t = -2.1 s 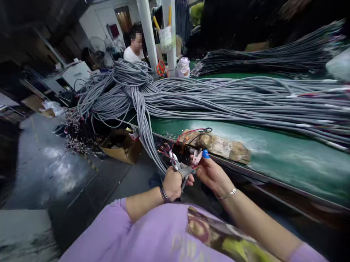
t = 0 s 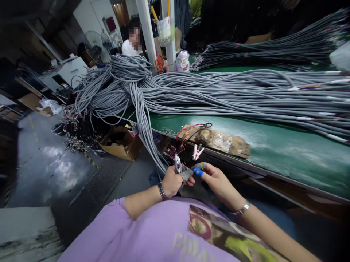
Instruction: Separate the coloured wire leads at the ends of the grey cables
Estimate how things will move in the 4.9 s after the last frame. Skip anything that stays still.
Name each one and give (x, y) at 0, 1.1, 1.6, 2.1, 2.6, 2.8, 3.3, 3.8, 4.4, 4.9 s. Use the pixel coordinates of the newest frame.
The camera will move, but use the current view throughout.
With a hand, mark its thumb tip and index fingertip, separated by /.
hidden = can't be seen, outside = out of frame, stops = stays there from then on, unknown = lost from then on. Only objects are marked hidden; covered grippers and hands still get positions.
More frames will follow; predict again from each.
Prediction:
bunch of grey cable ends with coloured wire leads: (178, 165) (176, 165) (179, 158) (181, 157) (180, 161) (177, 160) (179, 158) (179, 165) stops
left hand: (195, 169)/(192, 176) (193, 168)/(190, 177) (196, 166)/(195, 171) (198, 165)/(197, 171) (198, 170)/(196, 176) (196, 166)/(195, 172) (197, 162)/(196, 170) (196, 172)/(193, 180) stops
right hand: (196, 170)/(196, 173) (188, 165)/(192, 170) (202, 149)/(193, 156) (202, 144)/(192, 153) (207, 145)/(193, 151) (203, 145)/(194, 152) (202, 145)/(193, 151) (193, 169)/(194, 173) (195, 170)/(193, 170) (193, 168)/(195, 171)

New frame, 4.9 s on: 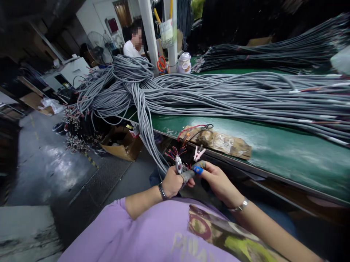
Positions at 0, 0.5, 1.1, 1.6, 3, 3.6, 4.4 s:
bunch of grey cable ends with coloured wire leads: (179, 165) (181, 157) (179, 161) (179, 159) (181, 165) (177, 165) (179, 167)
left hand: (196, 171)/(193, 179) (199, 165)/(197, 170) (197, 168)/(196, 175) (197, 163)/(196, 170) (199, 170)/(194, 178) (193, 168)/(191, 177) (195, 172)/(192, 181)
right hand: (195, 168)/(196, 172) (205, 146)/(195, 154) (207, 147)/(195, 154) (206, 147)/(192, 152) (196, 169)/(199, 174) (191, 166)/(194, 171) (187, 167)/(190, 172)

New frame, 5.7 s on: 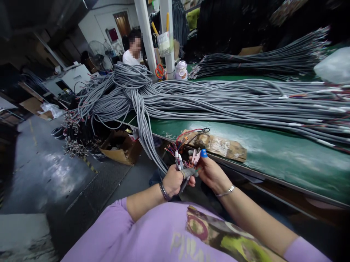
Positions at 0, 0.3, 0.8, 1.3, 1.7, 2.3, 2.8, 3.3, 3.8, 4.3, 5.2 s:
bunch of grey cable ends with coloured wire leads: (179, 162) (178, 165) (176, 163) (178, 163) (178, 169) (177, 168) (175, 168) (176, 161) (179, 161) (176, 165) (177, 165)
left hand: (198, 167)/(195, 176) (196, 171)/(195, 178) (193, 166)/(193, 174) (195, 167)/(195, 175) (196, 175)/(193, 183) (194, 171)/(191, 180) (191, 171)/(191, 180) (193, 165)/(193, 171) (196, 166)/(195, 173) (194, 170)/(194, 175) (194, 166)/(194, 175)
right hand: (201, 149)/(192, 154) (206, 149)/(193, 156) (199, 151)/(195, 158) (200, 152)/(191, 157) (194, 170)/(195, 172) (194, 173)/(194, 173) (191, 172)/(195, 175) (198, 154)/(194, 161) (201, 148)/(193, 156) (199, 148)/(193, 155) (206, 150)/(195, 155)

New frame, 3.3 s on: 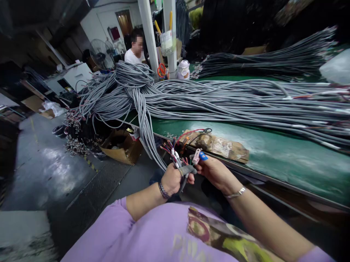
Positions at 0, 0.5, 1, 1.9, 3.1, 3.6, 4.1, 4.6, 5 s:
bunch of grey cable ends with coloured wire leads: (177, 161) (180, 161) (177, 165) (178, 165) (186, 177) (188, 174) (189, 173) (185, 172) (138, 163)
left hand: (194, 165)/(194, 171) (198, 167)/(196, 174) (195, 170)/(195, 175) (196, 167)/(196, 175) (192, 199)/(200, 174) (190, 194)/(197, 176) (198, 187)/(197, 174) (195, 182)/(193, 174) (149, 164)/(151, 167)
right hand: (200, 154)/(196, 161) (203, 148)/(194, 156) (201, 149)/(194, 155) (208, 150)/(196, 155) (188, 190)/(186, 184) (192, 185)/(190, 180) (194, 181)/(196, 175) (194, 180)/(191, 178) (197, 182)/(195, 182)

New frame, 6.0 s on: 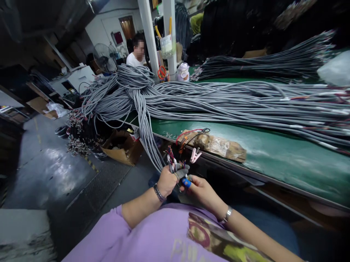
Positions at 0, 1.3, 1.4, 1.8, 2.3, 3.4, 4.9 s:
bunch of grey cable ends with coloured wire leads: (174, 167) (172, 169) (173, 169) (175, 170) (179, 173) (173, 170) (177, 173)
left hand: (190, 169)/(189, 168) (188, 169)/(184, 175) (190, 171)/(185, 177) (193, 174)/(188, 181) (195, 180)/(191, 186) (189, 170)/(187, 177) (195, 180)/(188, 188)
right hand: (182, 179)/(181, 185) (191, 170)/(191, 174) (190, 171)/(188, 171) (188, 170)/(190, 175) (187, 172)/(189, 177) (189, 167)/(194, 175) (189, 171)/(192, 177)

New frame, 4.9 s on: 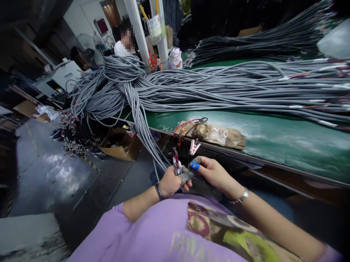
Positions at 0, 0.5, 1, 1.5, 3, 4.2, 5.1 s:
bunch of grey cable ends with coloured wire leads: (177, 167) (173, 165) (174, 165) (171, 165) (179, 158) stops
left hand: (196, 172)/(190, 180) (189, 166)/(185, 173) (190, 167)/(187, 174) (186, 164)/(183, 170) (197, 163)/(192, 169) (197, 162)/(193, 170) (195, 160)/(191, 169)
right hand: (189, 164)/(192, 169) (202, 159)/(200, 166) (192, 166)/(195, 170) (190, 167)/(194, 170) (203, 139)/(190, 149) (202, 137)/(192, 148) (199, 139)/(190, 148)

